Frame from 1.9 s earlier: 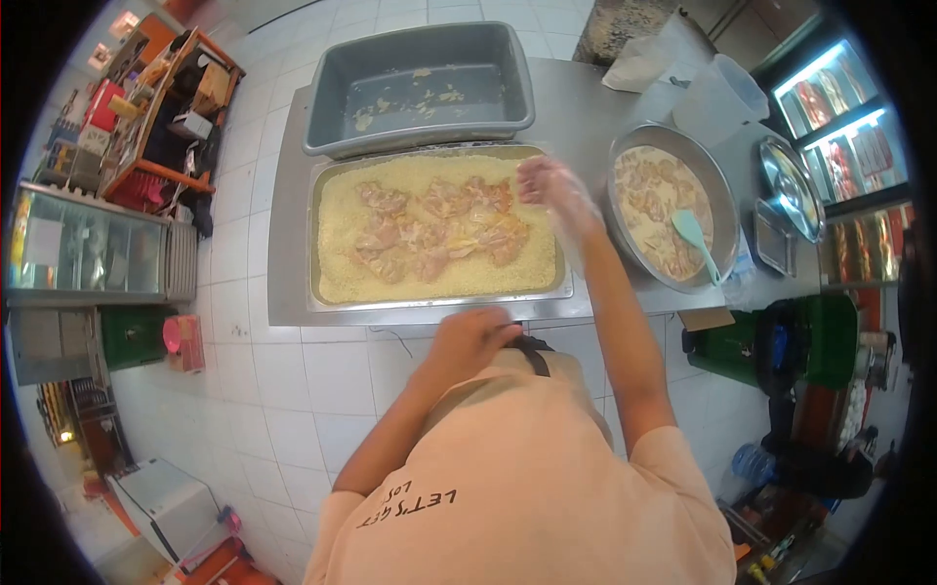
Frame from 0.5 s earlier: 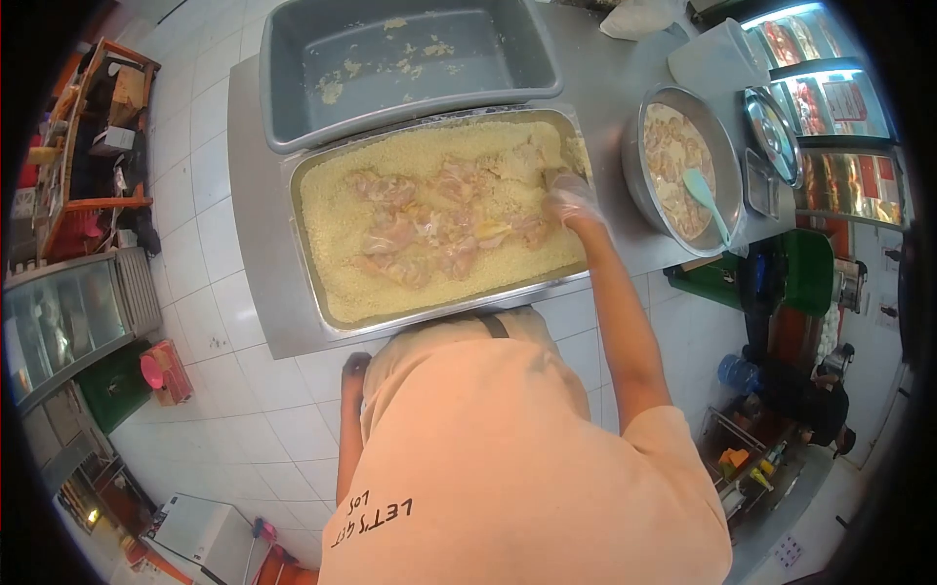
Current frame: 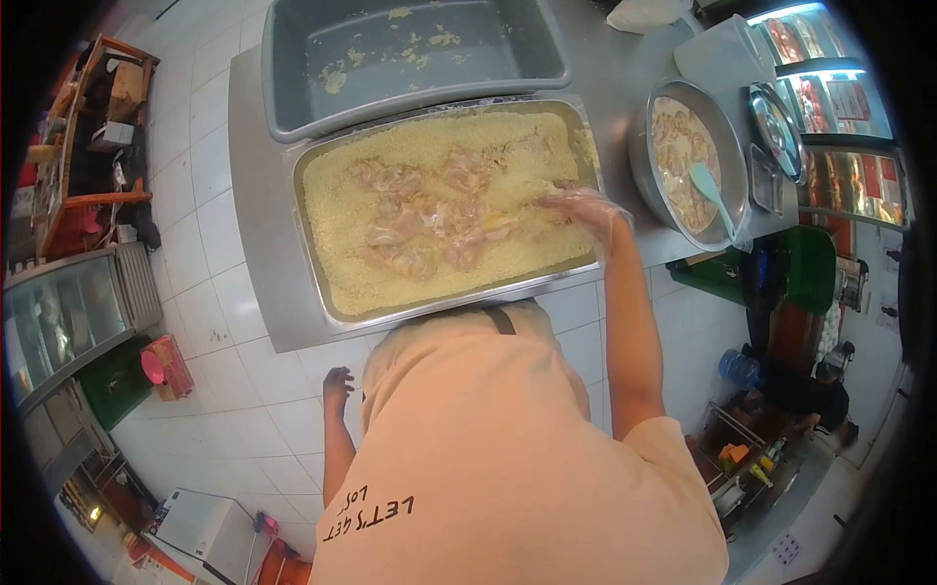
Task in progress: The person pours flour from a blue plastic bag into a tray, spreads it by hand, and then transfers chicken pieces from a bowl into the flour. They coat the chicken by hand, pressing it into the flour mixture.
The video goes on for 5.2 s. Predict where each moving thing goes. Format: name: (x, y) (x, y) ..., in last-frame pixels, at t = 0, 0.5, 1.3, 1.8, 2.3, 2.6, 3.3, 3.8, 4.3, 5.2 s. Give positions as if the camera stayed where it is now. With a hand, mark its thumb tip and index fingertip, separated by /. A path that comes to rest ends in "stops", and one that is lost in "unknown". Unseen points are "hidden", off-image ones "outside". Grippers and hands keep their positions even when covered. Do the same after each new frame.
raw chicken piece: (542, 219) (543, 223) (545, 191) (546, 167) (546, 167) (546, 167) (546, 167) (546, 167) (546, 167) hidden
raw chicken piece: (467, 170) (467, 170) (467, 170) (467, 170) (479, 156) (555, 183) (563, 200) (563, 200) (563, 200) hidden
raw chicken piece: (447, 216) (447, 216) (447, 216) (447, 216) (447, 216) (447, 216) (447, 216) (447, 216) (447, 216) (496, 192)
left hand: (345, 370)/(349, 370) (355, 366)/(359, 357) (359, 361)/(364, 359) (360, 369)/(364, 369) (359, 369)/(364, 369) (367, 369)/(372, 370) (365, 368)/(369, 368) (357, 370)/(361, 359) (361, 368)/(363, 363) (363, 367)/(368, 366)
right hand: (537, 202)/(544, 195) (542, 217)/(559, 202) (527, 198)/(549, 190) (515, 192)/(518, 185) (465, 186)/(478, 168) (547, 203)/(574, 176) (510, 245)/(527, 200) (495, 202)/(523, 190) (459, 186)/(467, 174) (479, 223)/(491, 180)

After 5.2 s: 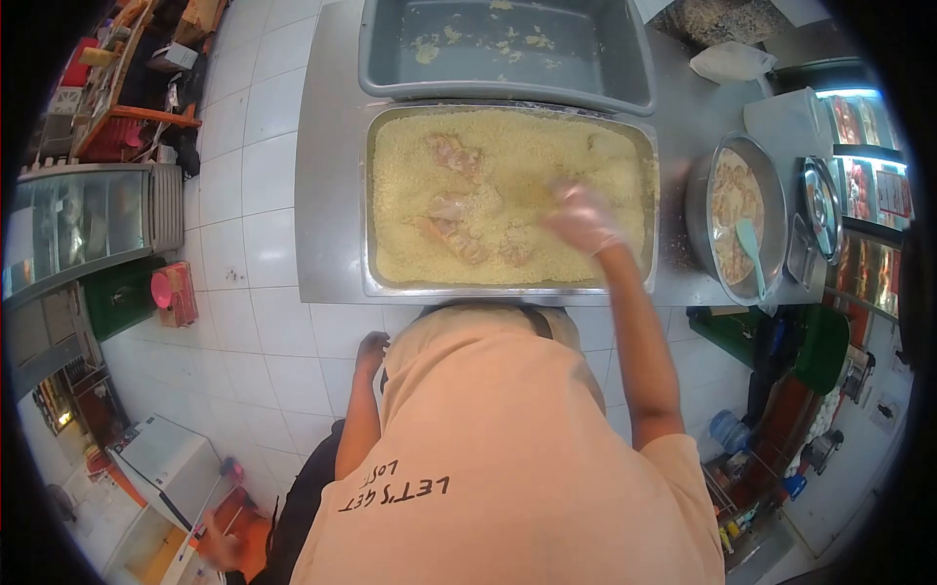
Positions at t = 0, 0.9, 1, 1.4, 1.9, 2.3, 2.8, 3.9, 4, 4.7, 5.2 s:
raw chicken piece: (515, 249) (515, 249) (515, 249) (560, 184) (563, 170) (563, 170) hidden hidden hidden hidden hidden
raw chicken piece: (455, 155) (455, 155) (455, 155) (455, 155) (455, 155) (455, 155) (514, 149) (568, 164) stops
raw chicken piece: (457, 241) (457, 241) (457, 241) (457, 241) (457, 241) (457, 241) (457, 241) (457, 241) (457, 241) (492, 194) (485, 167)
raw chicken piece: (564, 197) (585, 186) (585, 186) hidden hidden hidden hidden hidden hidden hidden hidden
right hand: (545, 222)/(563, 185) (540, 247)/(564, 207) (537, 233)/(560, 197) (543, 200)/(570, 176) (507, 191)/(511, 191) (462, 177)/(482, 163) (507, 163)/(510, 162) (485, 206)/(484, 180) (484, 227)/(479, 205) (504, 223)/(494, 183) (499, 243)/(512, 204)

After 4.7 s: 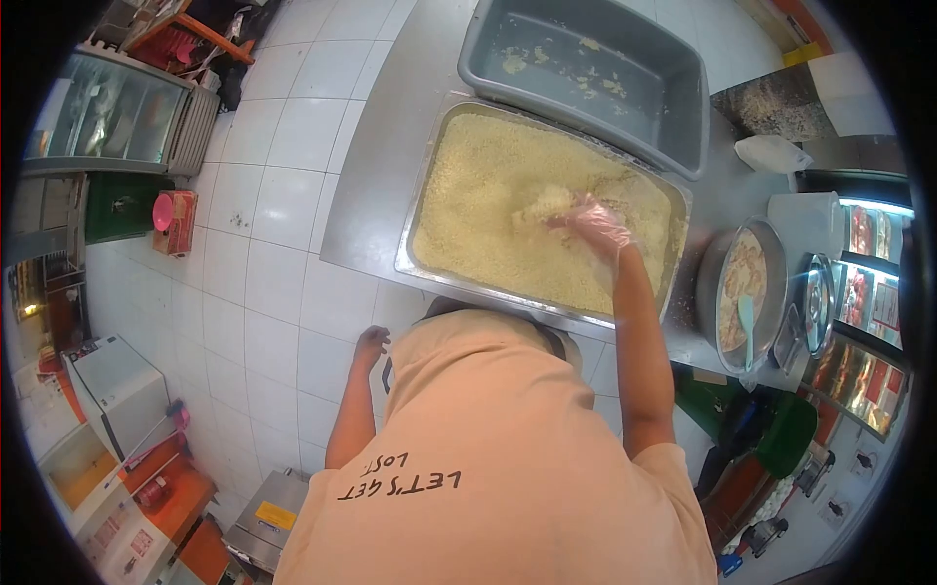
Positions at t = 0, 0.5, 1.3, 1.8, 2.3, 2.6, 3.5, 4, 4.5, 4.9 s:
raw chicken piece: (545, 209) (539, 184) (539, 184) (539, 184) (539, 184) (539, 184) (539, 184) (541, 181) (545, 225) hidden
left hand: (384, 333)/(388, 335) (386, 329)/(390, 331) (387, 333)/(390, 335) (406, 342)/(403, 342) (476, 318)/(471, 323) (491, 330)/(486, 333) (383, 375)/(383, 372) (351, 320)/(355, 319) (331, 266)/(337, 282) (604, 243)/(581, 243)
right hand: (552, 238)/(550, 200) (536, 257)/(555, 225) (527, 250)/(529, 239) (616, 269)/(603, 257) (746, 454)/(744, 446) (710, 427)/(705, 414) (522, 254)/(553, 225) (532, 193)/(530, 191) (556, 241)/(569, 223) (501, 223)/(505, 181)

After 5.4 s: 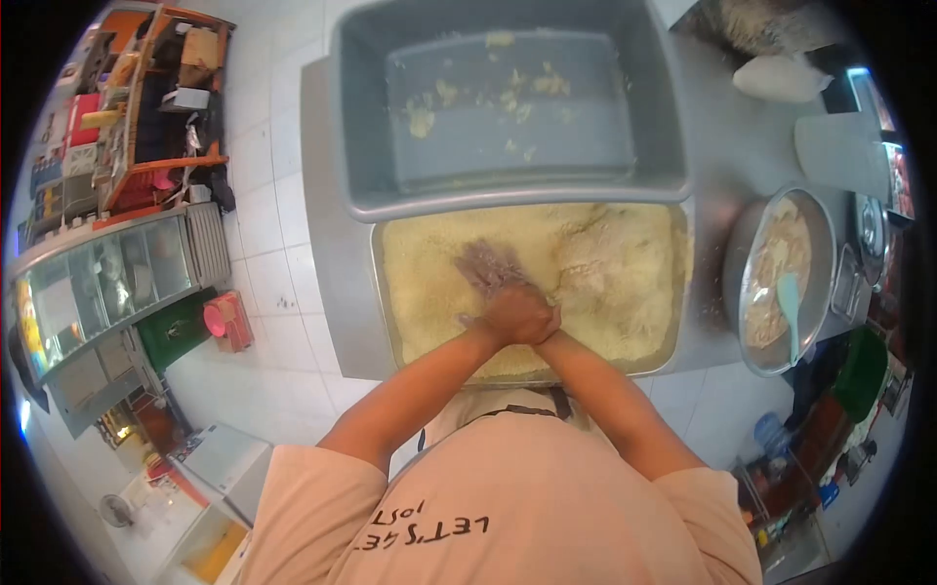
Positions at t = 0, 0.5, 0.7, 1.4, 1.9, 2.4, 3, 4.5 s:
left hand: (556, 314)/(534, 321) (569, 321)/(546, 329) (544, 293)/(526, 306) (558, 310)/(539, 320) (561, 309)/(544, 319) (397, 424)/(416, 438) (447, 476)/(459, 478) (538, 339)/(524, 339)
right hand: (460, 323)/(454, 265) (475, 334)/(469, 277) (450, 325)/(439, 266) (467, 329)/(459, 272) (475, 335)/(469, 274) (520, 320)/(500, 285) (569, 297)/(565, 276) (465, 327)/(452, 291)

